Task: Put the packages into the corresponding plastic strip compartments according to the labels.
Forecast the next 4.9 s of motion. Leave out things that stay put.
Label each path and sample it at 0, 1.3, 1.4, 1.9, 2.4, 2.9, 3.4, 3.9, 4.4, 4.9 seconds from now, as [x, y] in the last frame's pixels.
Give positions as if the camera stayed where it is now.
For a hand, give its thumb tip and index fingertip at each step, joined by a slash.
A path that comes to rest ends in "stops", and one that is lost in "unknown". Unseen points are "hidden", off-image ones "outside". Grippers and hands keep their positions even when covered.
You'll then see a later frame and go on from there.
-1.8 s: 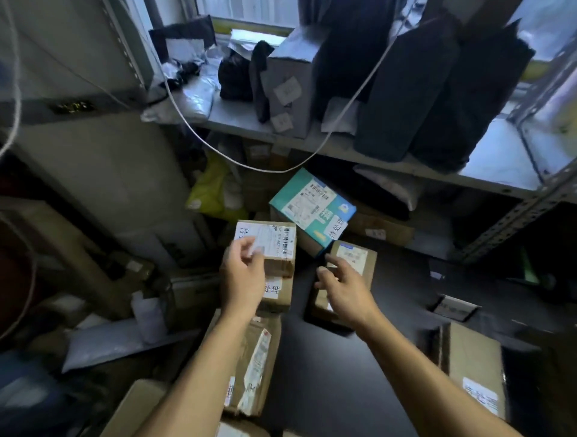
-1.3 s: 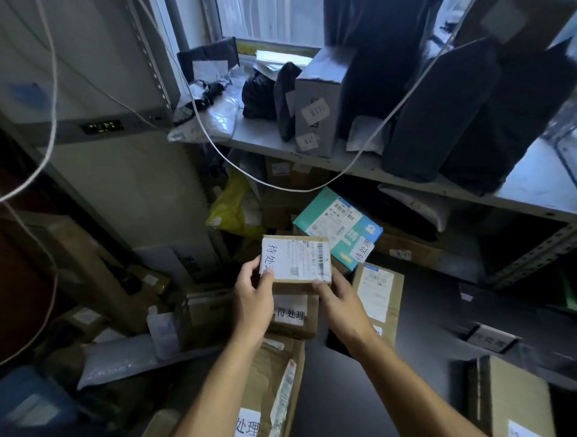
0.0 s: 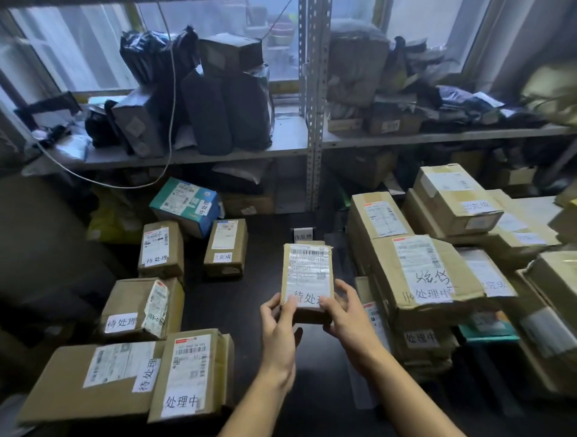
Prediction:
small cardboard box covered by a white label: [307, 280] [311, 250] [312, 250] [312, 251] [312, 248] stops
teal and blue box: [186, 205] [186, 205] [186, 205] [186, 205] [186, 205] [186, 205] [186, 205] [184, 203] [210, 197] [246, 224]
narrow cardboard box with 待处理 sticker: [160, 249] [160, 249] [160, 249] [160, 249] [160, 249] [160, 249] [160, 249] [160, 249] [169, 244] [196, 255]
left hand: [294, 297]/[288, 295] [303, 257]/[302, 249] [303, 259]/[302, 250] [304, 259]/[299, 251] [288, 246]/[280, 241] [214, 240]/[211, 234] [188, 217]/[181, 217] [196, 213]/[180, 213] [199, 206]/[187, 200] [226, 243]/[214, 225]
right hand: [318, 299]/[327, 278] [320, 258]/[312, 247] [321, 258]/[314, 247] [323, 255]/[317, 245] [311, 248]/[319, 237] [237, 232]/[240, 222] [206, 205]/[214, 200] [205, 191]/[211, 187] [225, 186]/[227, 182] [266, 223]/[269, 218]

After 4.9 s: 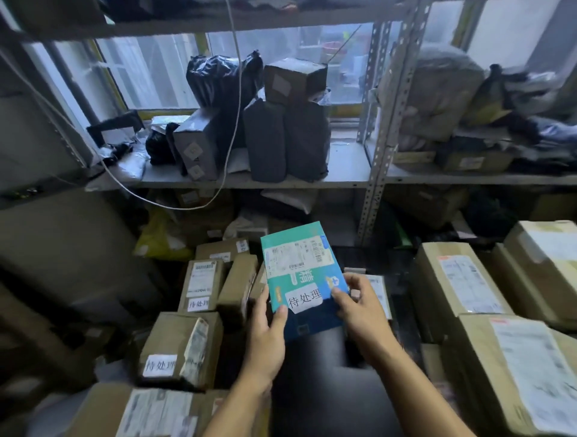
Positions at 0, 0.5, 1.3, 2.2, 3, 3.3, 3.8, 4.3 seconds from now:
teal and blue box: [305, 278] [329, 357] [387, 416] [387, 391] stops
cardboard box with red-logo label and 处理中 sticker: [230, 414] [230, 414] [230, 414] [230, 414] [230, 414] [236, 435] [273, 400] [349, 357]
left hand: [284, 304]/[271, 280] [303, 401]/[291, 368] outside [373, 434]/[362, 403] [269, 404]/[270, 379] outside/[188, 418] [228, 412]/[228, 385] [315, 363]/[320, 339]
right hand: [332, 285]/[336, 279] [367, 390]/[372, 379] outside outside/[425, 419] [306, 434]/[305, 402] outside outside/[259, 421] [355, 388]/[377, 366]

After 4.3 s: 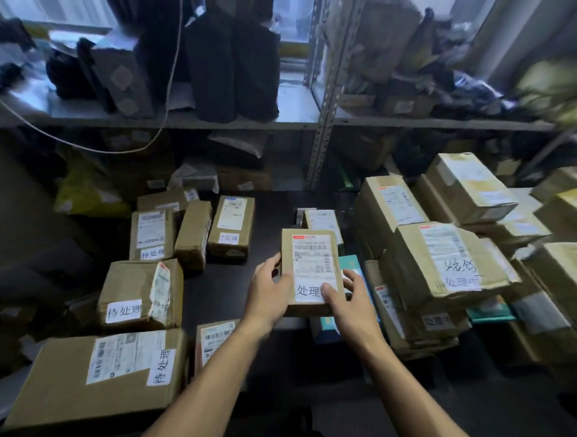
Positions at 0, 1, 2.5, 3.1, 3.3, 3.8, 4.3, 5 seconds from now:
cardboard box with red-logo label and 处理中 sticker: [312, 270] [415, 185] hidden hidden hidden [407, 194] stops
worn cardboard box with side label and 待处理 sticker: [141, 294] [141, 294] [154, 294] [155, 277] [178, 263] [291, 251] [328, 238] [322, 229]
left hand: [290, 270]/[293, 249] [407, 192]/[401, 176] [119, 276]/[92, 268] [120, 265]/[119, 258] [151, 248]/[149, 241] [287, 242]/[277, 229] [332, 230]/[321, 216] [324, 222]/[318, 209]
right hand: [323, 283]/[339, 267] [433, 188]/[431, 190] [164, 283]/[172, 275] [147, 280]/[142, 276] [176, 262]/[168, 258] [309, 248]/[304, 238] [361, 233]/[354, 224] [345, 219]/[348, 217]

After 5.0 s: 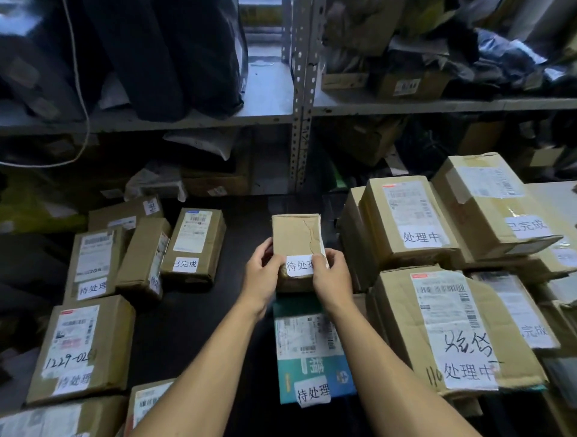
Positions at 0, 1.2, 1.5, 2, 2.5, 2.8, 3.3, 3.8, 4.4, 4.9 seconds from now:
long cardboard box with 待处理 sticker: [59, 421] [59, 421] [59, 421] outside outside outside outside [214, 368] [308, 389] outside
left hand: [285, 259]/[280, 239] [195, 272]/[187, 256] [95, 331]/[87, 316] outside outside outside outside [140, 398]/[160, 353] [250, 408]/[264, 353] outside/[282, 409]
right hand: [315, 253]/[320, 249] [234, 267]/[243, 239] [146, 316]/[154, 287] [47, 423]/[53, 394] outside/[58, 427] outside outside outside outside/[384, 404] outside

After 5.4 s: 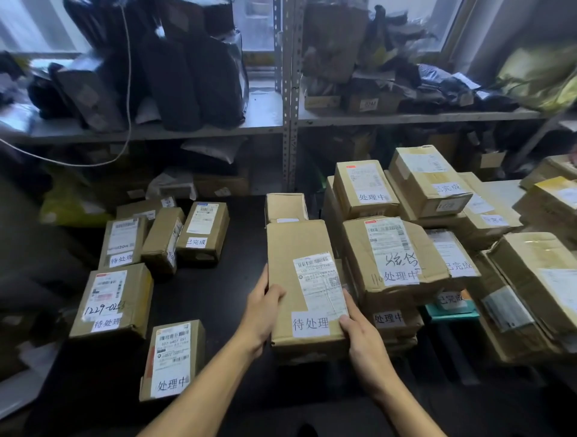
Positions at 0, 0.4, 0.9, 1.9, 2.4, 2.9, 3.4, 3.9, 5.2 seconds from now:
small cardboard box with orange tape and 处理中 sticker: [172, 360] [172, 360] [172, 360] [172, 360] [171, 353] [163, 259] [241, 199] [376, 184] [377, 154]
left hand: [281, 288]/[290, 261] [285, 283]/[284, 256] [284, 283]/[268, 258] [132, 328]/[128, 320] [164, 339]/[165, 324] [158, 247]/[167, 240] [224, 192]/[231, 177] [352, 182]/[338, 175] [361, 149]/[338, 147]
right hand: [342, 316]/[338, 291] [341, 309]/[342, 284] [336, 310]/[340, 284] [173, 312]/[184, 294] [185, 341]/[188, 342] [185, 260]/[183, 244] [267, 196]/[262, 190] [393, 179]/[385, 187] [397, 148]/[398, 146]

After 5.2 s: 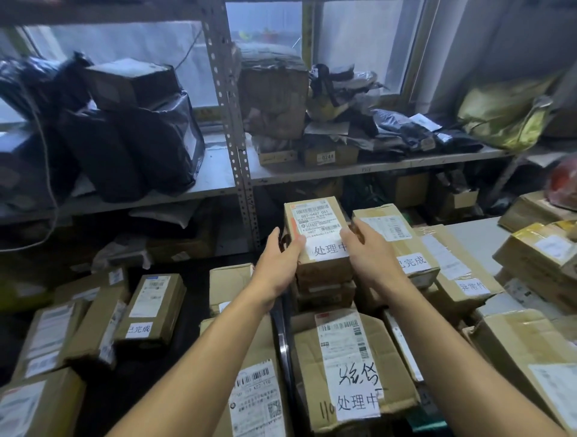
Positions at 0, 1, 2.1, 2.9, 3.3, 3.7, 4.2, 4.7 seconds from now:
cardboard box marked 1229-0253: [36, 407] [36, 407] outside [78, 354] [144, 358] [205, 362] [212, 360] [176, 362]
left hand: [300, 233]/[279, 224] outside outside [37, 369]/[50, 344] [116, 364]/[128, 340] [192, 372]/[179, 363] [186, 351]/[170, 328] [71, 351]/[68, 342]
right hand: [342, 228]/[347, 219] outside/[1, 378] outside/[42, 429] [81, 396]/[136, 337] [182, 388]/[170, 354] [241, 386]/[230, 358] [244, 359]/[265, 316] [51, 345]/[89, 292]

